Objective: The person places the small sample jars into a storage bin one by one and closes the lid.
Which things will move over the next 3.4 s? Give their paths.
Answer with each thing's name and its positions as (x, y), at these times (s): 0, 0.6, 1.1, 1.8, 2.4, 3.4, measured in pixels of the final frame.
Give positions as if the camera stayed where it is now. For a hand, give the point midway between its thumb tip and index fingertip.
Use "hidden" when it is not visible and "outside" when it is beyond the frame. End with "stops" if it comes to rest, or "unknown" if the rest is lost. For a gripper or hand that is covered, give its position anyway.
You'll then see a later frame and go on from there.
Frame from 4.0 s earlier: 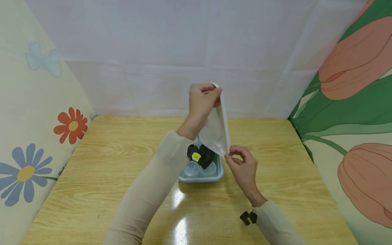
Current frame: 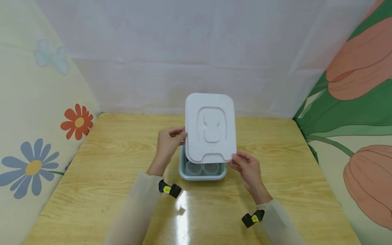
white plastic bin lid: (211, 127) (206, 135) (202, 141) (202, 147) stops
left hand: (179, 130) (176, 154) (172, 160) (172, 165) stops
right hand: (227, 155) (223, 159) (219, 164) (218, 169) stops

